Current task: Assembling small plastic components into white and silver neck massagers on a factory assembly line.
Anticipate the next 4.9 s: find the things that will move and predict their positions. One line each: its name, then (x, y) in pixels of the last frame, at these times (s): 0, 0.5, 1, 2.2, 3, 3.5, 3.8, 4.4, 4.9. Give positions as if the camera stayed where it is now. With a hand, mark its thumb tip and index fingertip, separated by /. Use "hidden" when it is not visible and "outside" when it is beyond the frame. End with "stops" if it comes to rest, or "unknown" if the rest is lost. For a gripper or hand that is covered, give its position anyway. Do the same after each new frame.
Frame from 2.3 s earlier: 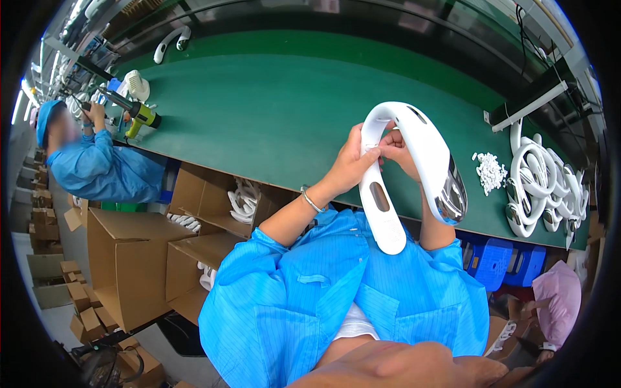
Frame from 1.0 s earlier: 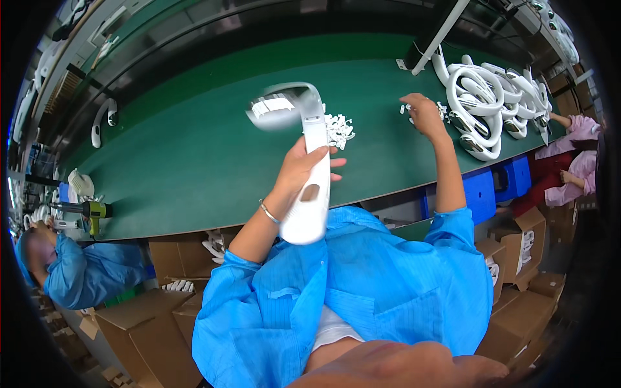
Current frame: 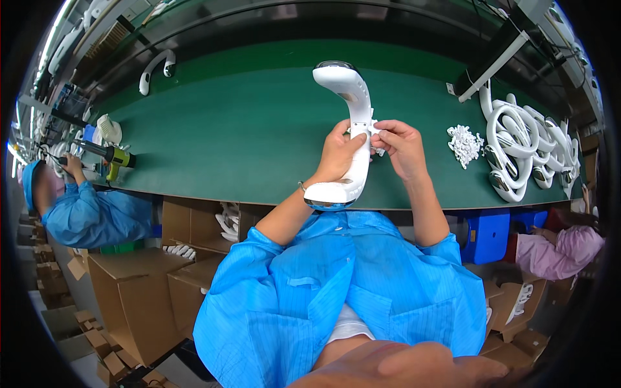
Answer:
white and silver neck massager: (361, 131) (356, 137) (364, 143) (370, 139) (555, 148) (539, 136) (537, 138) (536, 125) (528, 117)
white and silver neck massager: (155, 64) (155, 64) (155, 64) (155, 64) (155, 64) (155, 64) (155, 64) (155, 64) (250, 28)
small white plastic insert: (375, 131) (382, 142) (367, 138) hidden hidden hidden hidden hidden hidden
left hand: (366, 137)/(364, 123) (363, 139)/(358, 120) (369, 144)/(366, 129) (370, 141)/(371, 136) (393, 95)/(387, 78) (306, 84)/(301, 76) (291, 88)/(287, 82) (261, 60)/(257, 53) (224, 35)/(225, 21)
right hand: (382, 134)/(377, 124) (383, 146)/(380, 134) (373, 140)/(374, 134) (376, 144)/(372, 132) (545, 156)/(542, 156) (543, 138)/(537, 149) (541, 139)/(548, 142) (543, 136)/(551, 135) (470, 136)/(470, 126)

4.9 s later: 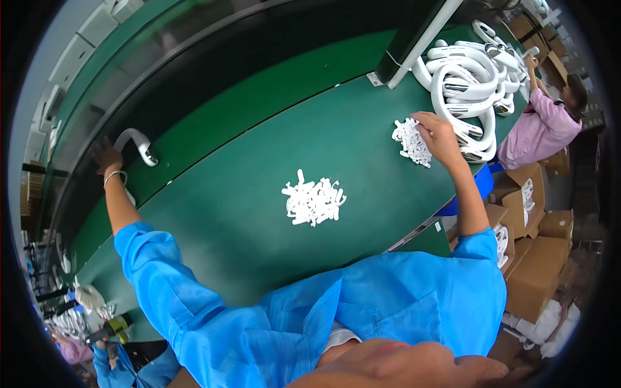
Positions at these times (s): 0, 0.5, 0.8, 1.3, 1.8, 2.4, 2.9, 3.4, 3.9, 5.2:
white and silver neck massager: (128, 141) (136, 134) (163, 142) (264, 220) (296, 242) (302, 274) (297, 248) (306, 257) (296, 250) (293, 255)
small white plastic insert: hidden hidden (387, 120) (285, 187) (294, 215) hidden hidden hidden hidden hidden
left hand: (114, 152)/(105, 137) (137, 134)/(128, 125) (182, 145)/(182, 136) (268, 207)/(254, 182) (298, 219)/(293, 198) (301, 241)/(298, 221) (299, 231)/(297, 211) (302, 236)/(298, 221) (295, 243)/(298, 228) (289, 241)/(288, 228)
right hand: (419, 127)/(415, 116) (409, 124)/(408, 121) (394, 120)/(387, 113) (293, 187)/(287, 184) (305, 214)/(301, 207) (318, 244)/(305, 234) (312, 231)/(293, 204) (307, 258)/(291, 222) (311, 162)/(298, 155) (318, 253)/(312, 253)

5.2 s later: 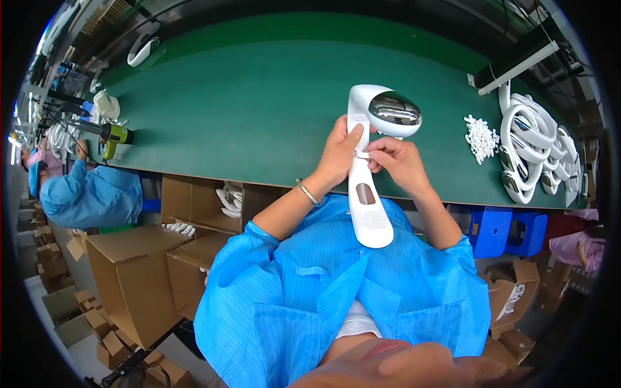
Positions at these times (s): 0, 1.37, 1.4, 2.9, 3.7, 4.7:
white and silver neck massager: (360, 131) (388, 127) (388, 127) (402, 127) (425, 126) (423, 128)
small white plastic insert: (363, 155) hidden hidden hidden (394, 155) hidden
left hand: (357, 127)/(361, 119) (373, 169)/(376, 124) (373, 169)/(376, 124) (382, 169)/(387, 126) (394, 161)/(395, 119) (395, 161)/(396, 135)
right hand: (373, 153)/(366, 152) (382, 170)/(382, 168) (382, 170)/(383, 169) (391, 168)/(384, 157) (403, 158)/(397, 141) (406, 157)/(404, 146)

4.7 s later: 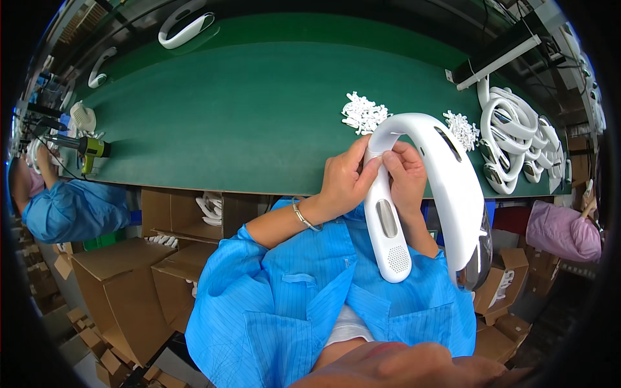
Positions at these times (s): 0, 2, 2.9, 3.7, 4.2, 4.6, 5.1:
white and silver neck massager: (404, 126) (543, 139) (541, 124) stops
white and silver neck massager: (181, 29) (181, 29) (181, 29) (262, 7) (332, 13) (397, 52) (445, 102)
left hand: (376, 161)/(376, 135) (300, 70)/(297, 61) (266, 55)/(260, 43) (253, 17)/(250, 21) (322, 25)/(321, 23) (354, 59)/(355, 54) (398, 105)/(396, 96)
right hand: (387, 156)/(384, 145) (546, 143)/(538, 145) (546, 170)/(548, 168) (448, 120)/(446, 110) (447, 116)/(448, 115) (448, 113)/(448, 112) (460, 109)/(456, 98)

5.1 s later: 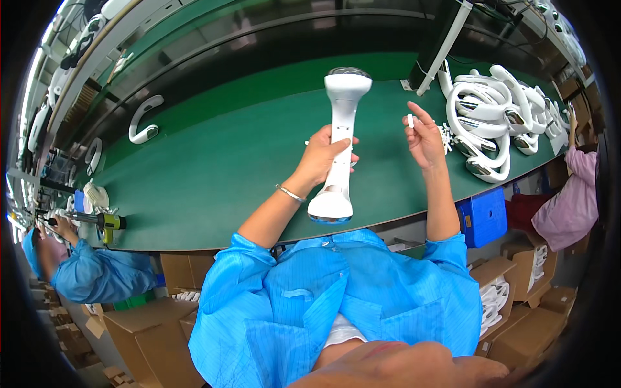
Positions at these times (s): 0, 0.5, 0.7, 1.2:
white and silver neck massager: (342, 139) (341, 156) (335, 164) (334, 158)
small white plastic insert: (410, 120) (351, 143) (345, 146) (347, 153)
left hand: (348, 139)/(347, 130) (348, 146)/(350, 138) (343, 149)/(345, 140) (348, 157)/(346, 144)
right hand: (416, 118)/(409, 109) (363, 141)/(358, 133) (354, 149)/(350, 144) (357, 156)/(356, 146)

